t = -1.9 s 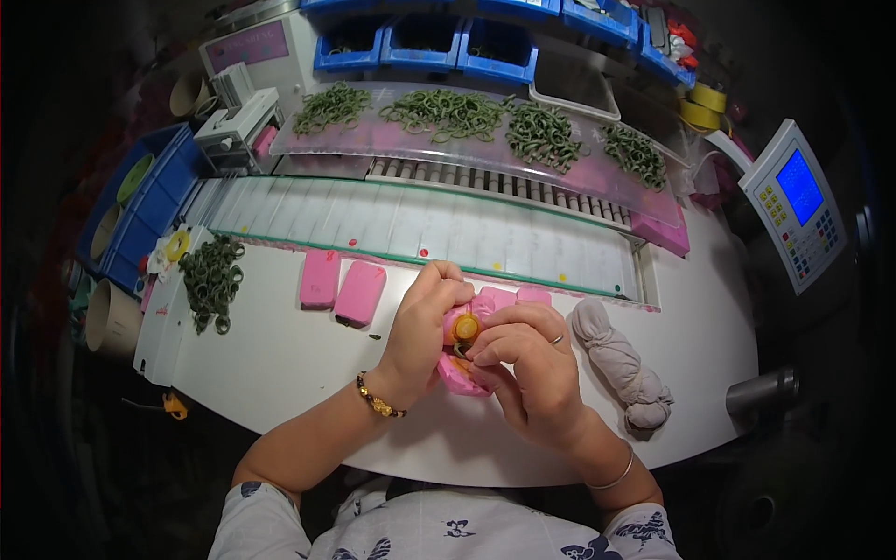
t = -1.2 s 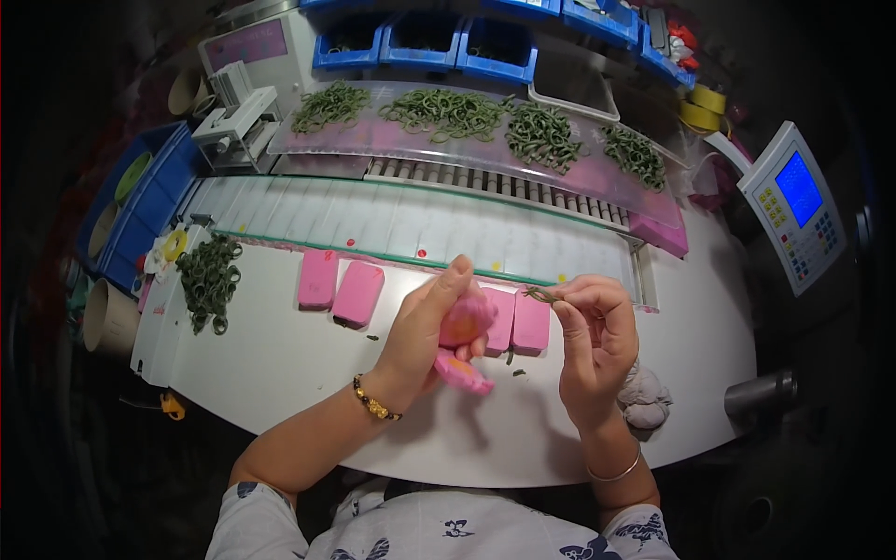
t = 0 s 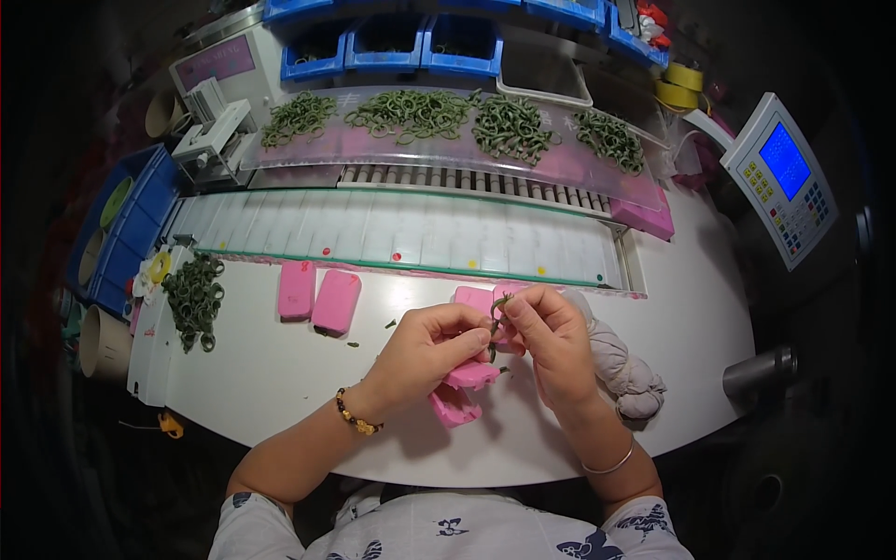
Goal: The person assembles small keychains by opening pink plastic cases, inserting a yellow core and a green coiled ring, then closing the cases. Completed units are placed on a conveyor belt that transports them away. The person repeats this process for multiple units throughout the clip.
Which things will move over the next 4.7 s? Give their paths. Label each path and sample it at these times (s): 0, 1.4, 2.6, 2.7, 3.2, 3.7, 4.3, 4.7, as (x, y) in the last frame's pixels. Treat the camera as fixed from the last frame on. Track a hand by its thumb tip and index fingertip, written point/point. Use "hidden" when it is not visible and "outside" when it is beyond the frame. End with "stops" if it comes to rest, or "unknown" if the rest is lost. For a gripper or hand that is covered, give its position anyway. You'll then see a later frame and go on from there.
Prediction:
pink rubber mold case: (462, 389) (442, 394) (258, 127) (257, 122) (366, 315) (454, 374) (371, 313) (472, 380)
knotted gray cloth pouch: (619, 363) (619, 363) (619, 363) (619, 363) (589, 345) (554, 367) (624, 352) (619, 353)
left hand: (485, 335)/(495, 334) (493, 337)/(497, 345) (280, 92)/(281, 100) (268, 89)/(273, 106) (394, 247)/(402, 262) (440, 295)/(447, 295) (383, 241)/(416, 262) (466, 326)/(466, 306)
right hand: (512, 304)/(503, 309) (506, 322)/(509, 320) (520, 310)/(518, 292) (539, 314)/(538, 291) (588, 370)/(584, 313) (543, 378)/(516, 343) (608, 352)/(591, 311) (492, 366)/(500, 312)

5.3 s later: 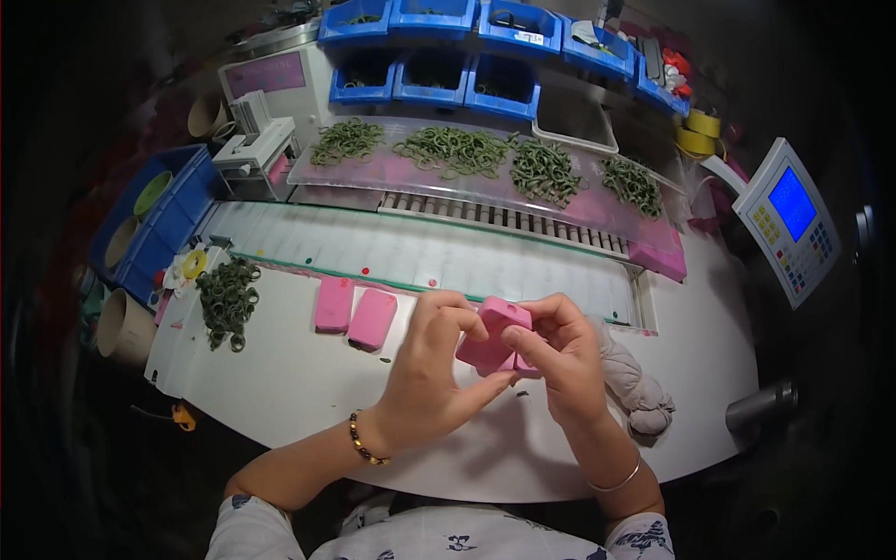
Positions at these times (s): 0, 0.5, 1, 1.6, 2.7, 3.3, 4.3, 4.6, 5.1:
pink rubber mold case: (494, 337) (350, 224) (322, 219) (322, 219) (322, 219) (322, 219) (322, 219) (322, 219) hidden
pink rubber mold case: (372, 318) (372, 318) (394, 322) (513, 340) (479, 373) (469, 378) (474, 393) stops
green ring: hidden hidden hidden hidden (482, 351) (467, 367) (532, 318) (504, 329) (501, 327)
left hand: (501, 365)/(476, 326) (356, 237)/(343, 223) (404, 347)/(394, 306) (508, 371)/(518, 295) (492, 321)/(490, 339) (474, 326)/(463, 339) (490, 323)/(504, 343) (495, 339)/(505, 349) (495, 340)/(499, 350)
right hand: (506, 336)/(512, 315) (519, 323)/(519, 292) (567, 302)/(565, 277) (498, 368)/(514, 314) (480, 388)/(492, 325) (484, 374)/(486, 363) (541, 335)/(554, 327) (510, 359)/(513, 355) (509, 361)/(513, 354)

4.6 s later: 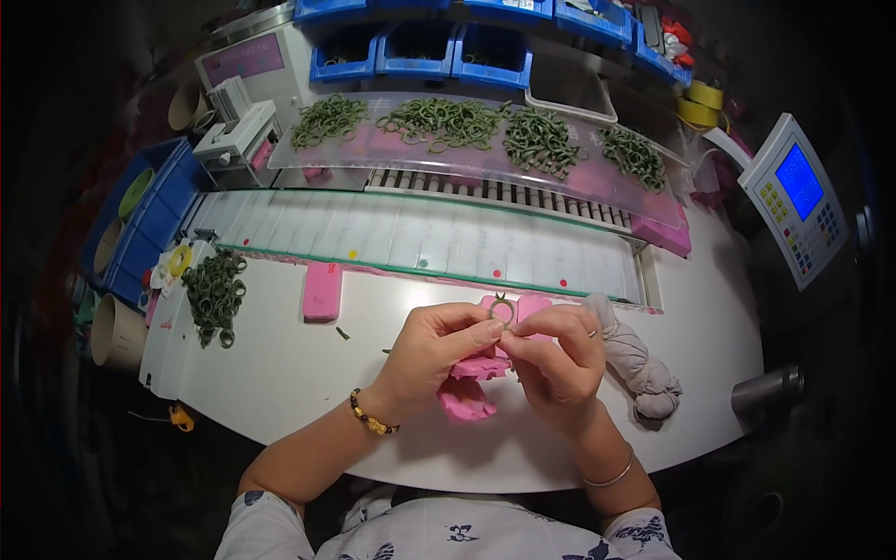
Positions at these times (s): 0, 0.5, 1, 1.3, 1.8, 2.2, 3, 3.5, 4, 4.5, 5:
pink rubber mold case: (472, 384) (469, 380) (469, 381) (479, 366) (449, 151) (424, 142) (504, 358) (478, 343) (503, 350) (530, 340) (456, 287)
knotted gray cloth pouch: (633, 361) (633, 361) (633, 361) (633, 361) (633, 361) (637, 348) (604, 397) (613, 379) (660, 376) stops
left hand: (492, 324)/(503, 334) (492, 324)/(497, 335) (493, 330)/(499, 325) (479, 321)/(485, 312) (461, 120)/(458, 131) (431, 98)/(432, 121) (482, 299)/(492, 296) (459, 286)/(465, 288) (479, 300)/(482, 305) (501, 345)/(488, 320) (453, 306)/(440, 276)
right hand: (509, 344)/(512, 341) (508, 347)/(511, 339) (499, 343)/(511, 336) (502, 339)/(509, 337) (513, 384)/(509, 369) (604, 359)/(615, 318) (545, 386)/(526, 351) (578, 376)/(564, 338) (540, 353)/(546, 303) (505, 350)/(517, 323) (497, 338)/(503, 289)

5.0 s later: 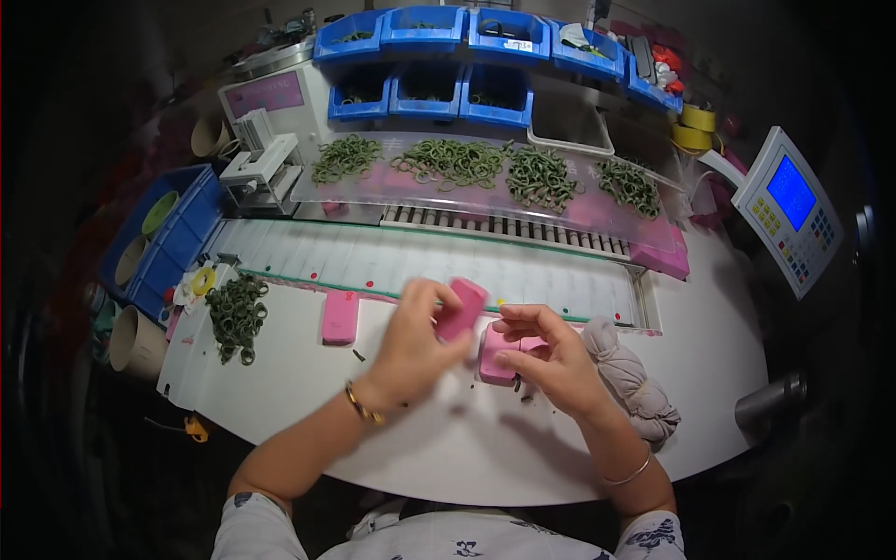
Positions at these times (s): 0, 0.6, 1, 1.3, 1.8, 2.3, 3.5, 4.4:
pink rubber mold case: (459, 311) (373, 266) (322, 239) stops
pink rubber mold case: (533, 349) (543, 347) (510, 329) (502, 346) (495, 328) (460, 364) (462, 379) (484, 394)
green ring: hidden hidden hidden hidden hidden (459, 348) (531, 321) (522, 333)
left hand: (459, 331)/(447, 304) (371, 249)/(353, 228) (503, 333)/(520, 303) (512, 394)/(522, 303) (487, 323)/(481, 286) (457, 313)/(445, 334) (467, 303)/(485, 333) (503, 347)/(512, 346)
right hand: (498, 359)/(505, 315) (538, 374)/(549, 307) (502, 380)/(533, 281) (479, 386)/(510, 327) (489, 368)/(503, 336) (473, 383)/(475, 351) (539, 336)/(547, 329) (527, 333)/(520, 334)

